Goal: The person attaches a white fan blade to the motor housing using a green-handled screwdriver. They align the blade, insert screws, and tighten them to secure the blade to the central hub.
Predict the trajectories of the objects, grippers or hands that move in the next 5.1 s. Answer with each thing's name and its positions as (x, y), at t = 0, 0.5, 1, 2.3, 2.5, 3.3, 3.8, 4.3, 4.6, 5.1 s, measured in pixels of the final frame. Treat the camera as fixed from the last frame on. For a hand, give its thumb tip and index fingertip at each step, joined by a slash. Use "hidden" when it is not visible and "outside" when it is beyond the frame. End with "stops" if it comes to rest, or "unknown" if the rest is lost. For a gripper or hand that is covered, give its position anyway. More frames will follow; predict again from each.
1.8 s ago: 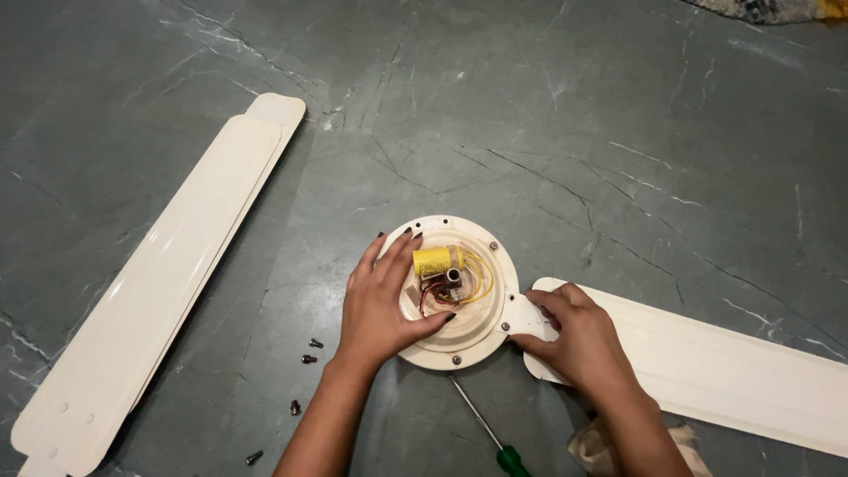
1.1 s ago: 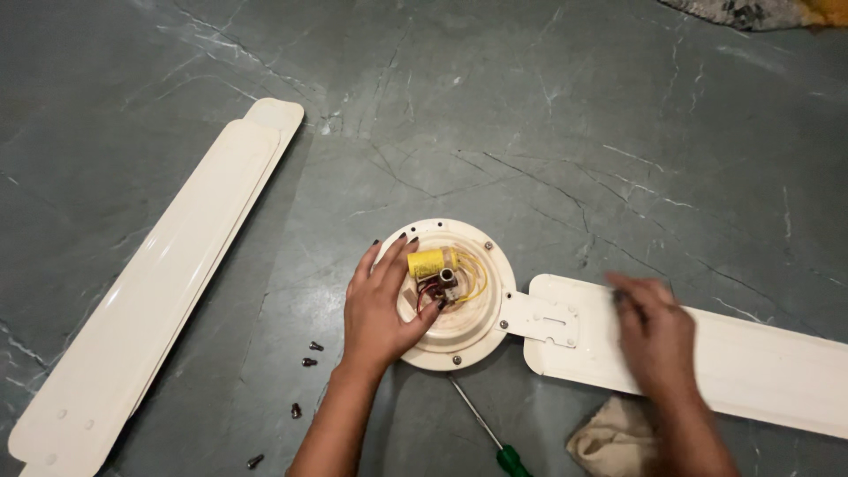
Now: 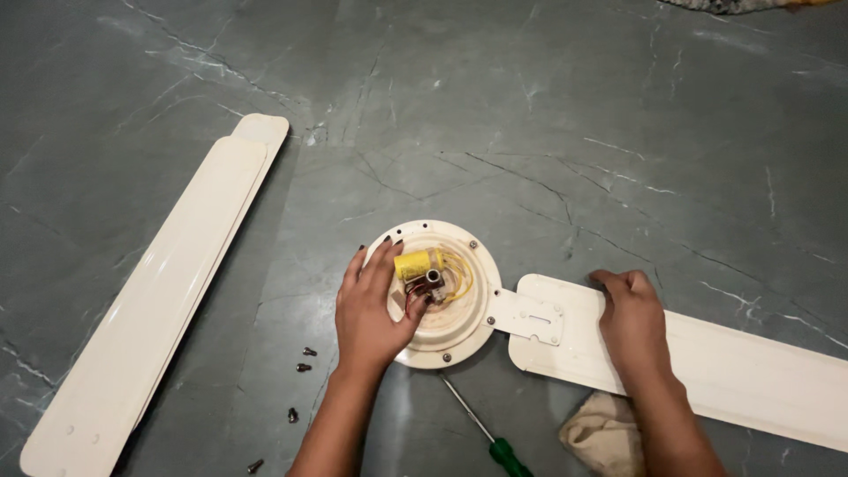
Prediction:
white fan blade: (697, 364) (698, 368) (699, 373) (700, 379) stops

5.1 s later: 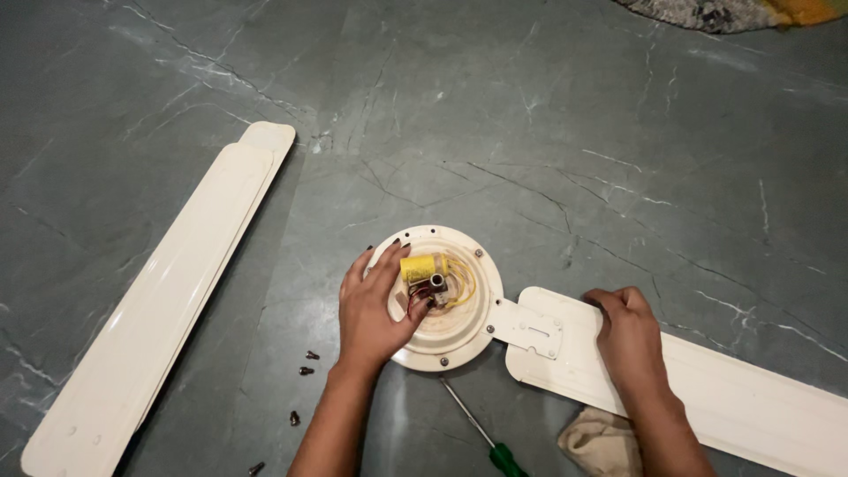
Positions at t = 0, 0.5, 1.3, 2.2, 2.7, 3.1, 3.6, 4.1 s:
small dark screw: hidden hidden (546, 303) hidden hidden hidden (501, 298) (501, 298)
left hand: (424, 305)/(407, 250) (424, 305)/(410, 248) (422, 305)/(406, 250) (421, 308)/(403, 254) (422, 309)/(405, 255) (424, 308)/(405, 254) (427, 306)/(409, 249) (421, 307)/(378, 252)
right hand: (606, 312)/(588, 294) (606, 312)/(587, 296) (552, 303)/(538, 292) (500, 306)/(493, 297) (491, 308)/(491, 296) (497, 309)/(495, 297) (491, 366)/(503, 348) (499, 468)/(504, 403)

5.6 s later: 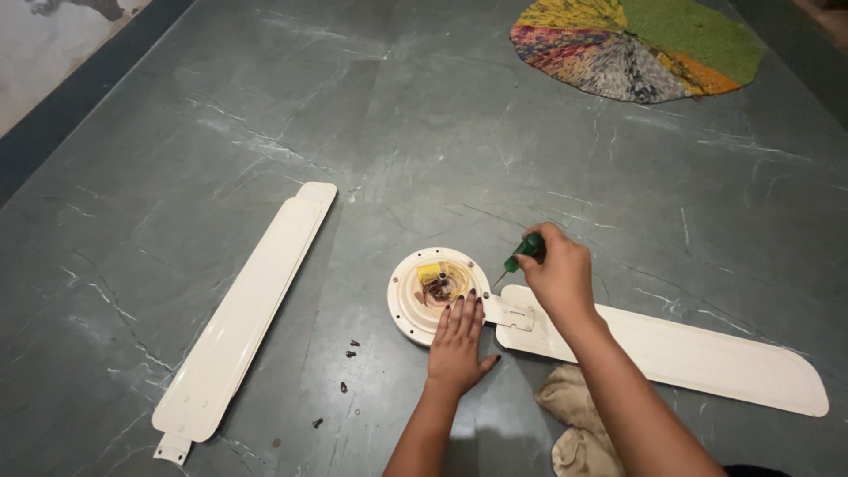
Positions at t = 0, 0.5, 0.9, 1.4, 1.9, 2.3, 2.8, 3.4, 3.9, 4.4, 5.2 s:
green-handled screwdriver: (511, 264) (505, 269) (504, 266) (500, 268) (480, 261) (485, 257) (490, 254) (492, 259) stops
left hand: (496, 358)/(476, 300) (488, 355)/(478, 301) (487, 354)/(477, 301) (487, 354)/(477, 300) (488, 355)/(477, 300) (487, 356)/(477, 301) (490, 361)/(476, 300) (483, 299)/(479, 290) stops
right hand: (519, 256)/(528, 236) (520, 266)/(515, 246) (518, 265)/(510, 246) (514, 267)/(506, 248) (482, 247)/(476, 222) (482, 236)/(492, 220) (485, 231)/(503, 218) (490, 243)/(499, 227) (496, 248)/(503, 228) (503, 244)/(505, 223) (506, 237)/(502, 217)

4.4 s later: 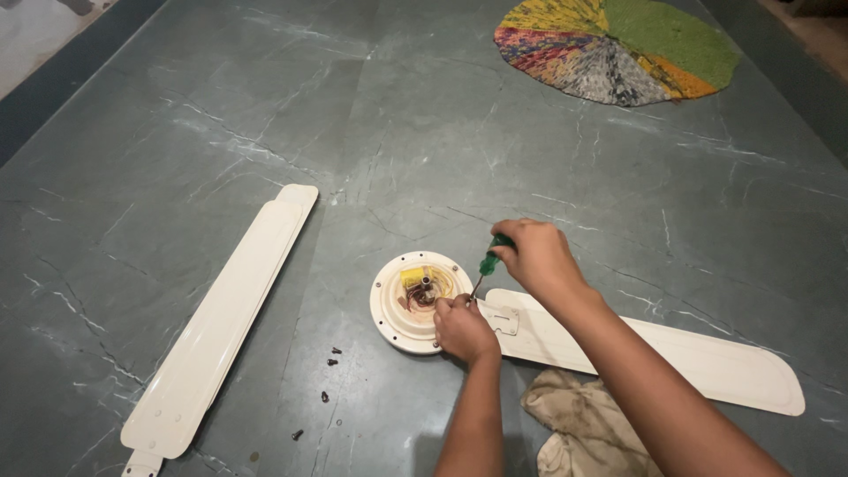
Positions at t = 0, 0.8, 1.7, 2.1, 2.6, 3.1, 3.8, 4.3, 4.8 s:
left hand: (473, 305)/(466, 298) (476, 310)/(468, 299) (489, 324)/(463, 291) (487, 329)/(471, 290) (463, 328)/(432, 294) (444, 320)/(383, 272) stops
right hand: (493, 251)/(495, 230) (496, 243)/(492, 223) (495, 247)/(491, 230) (499, 246)/(489, 227) (509, 246)/(496, 227) (507, 242)/(501, 226) (505, 248)/(502, 231) (490, 262)/(508, 252) (504, 256)/(489, 237)

